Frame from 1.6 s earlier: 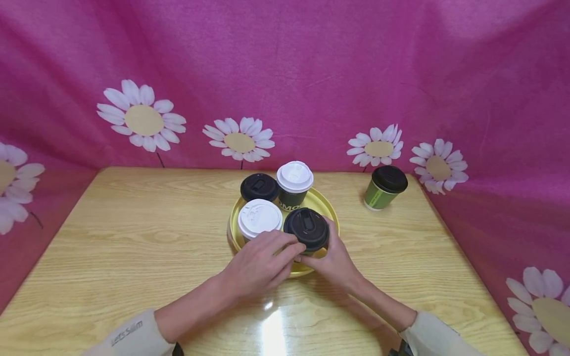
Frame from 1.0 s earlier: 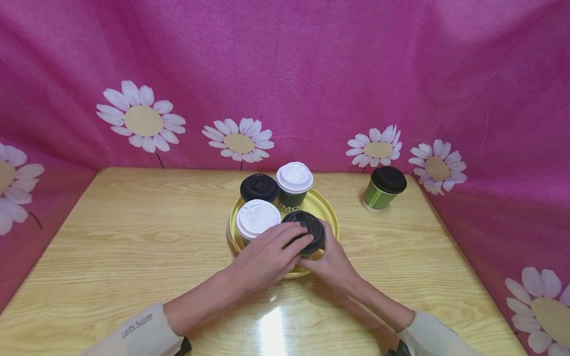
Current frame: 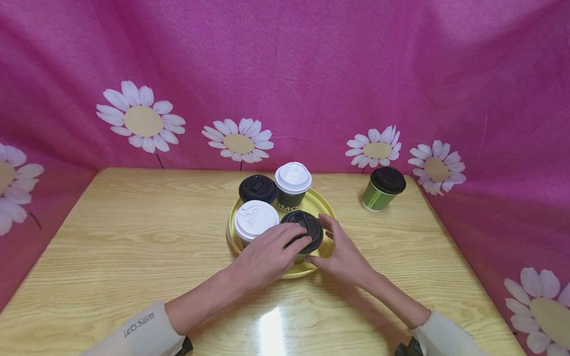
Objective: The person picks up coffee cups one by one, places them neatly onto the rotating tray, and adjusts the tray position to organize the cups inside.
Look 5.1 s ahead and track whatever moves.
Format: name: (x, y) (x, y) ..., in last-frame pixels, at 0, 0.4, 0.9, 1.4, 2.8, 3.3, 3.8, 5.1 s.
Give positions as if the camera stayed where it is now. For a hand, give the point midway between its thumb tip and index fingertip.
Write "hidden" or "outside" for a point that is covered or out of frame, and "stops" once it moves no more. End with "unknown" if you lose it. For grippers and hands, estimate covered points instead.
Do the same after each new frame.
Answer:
green cup with dark brown-black lid: (301, 237) (301, 237) (299, 237) (298, 238) (285, 237) (281, 236) (276, 235) (274, 234)
green cup with white lid: (256, 224) (256, 224) (256, 223) (255, 222) (252, 211) (252, 208) (253, 204) (254, 201)
brown cup with black lid: (257, 194) (257, 194) (258, 193) (260, 192) (271, 188) (275, 187) (279, 187) (283, 187)
dark lettered cup with white lid: (292, 186) (292, 186) (293, 186) (294, 187) (306, 191) (310, 194) (313, 198) (316, 200)
left hand: (308, 242) (306, 241) (305, 241) (302, 242) (291, 244) (285, 243) (280, 239) (278, 234)
right hand: (314, 234) (320, 237) (321, 239) (323, 243) (312, 257) (307, 262) (302, 266) (302, 260)

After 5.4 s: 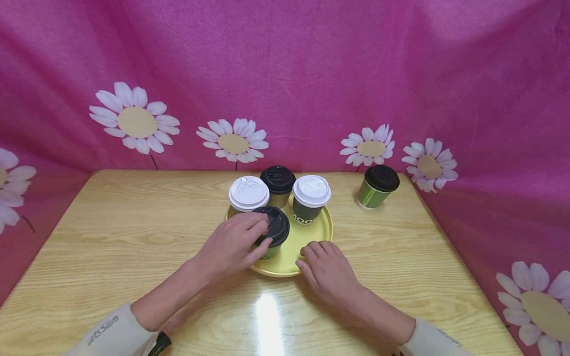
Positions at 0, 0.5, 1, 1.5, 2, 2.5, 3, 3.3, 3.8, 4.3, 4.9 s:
left hand: (273, 232) (272, 232) (282, 239) (294, 268) (290, 269) (291, 270) (291, 272) stops
right hand: (304, 255) (305, 262) (303, 264) (301, 265) (300, 266) (299, 266) (300, 262) (311, 248) (338, 220) (370, 205) (383, 193)

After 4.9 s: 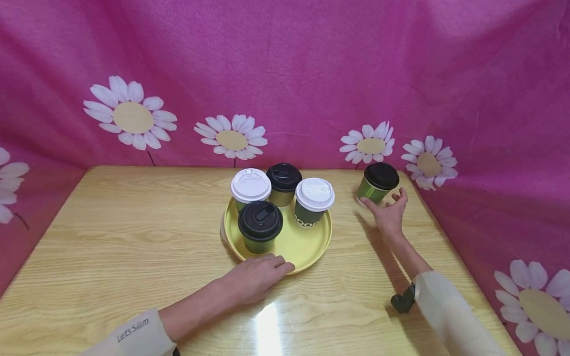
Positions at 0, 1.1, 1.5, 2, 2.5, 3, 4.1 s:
green cup with black lid: (377, 185) (378, 184) (379, 186) (375, 191) (371, 198) (366, 207) (330, 223)
right hand: (382, 191) (378, 183) (380, 184) (376, 191) (371, 197) (366, 207) (332, 224)

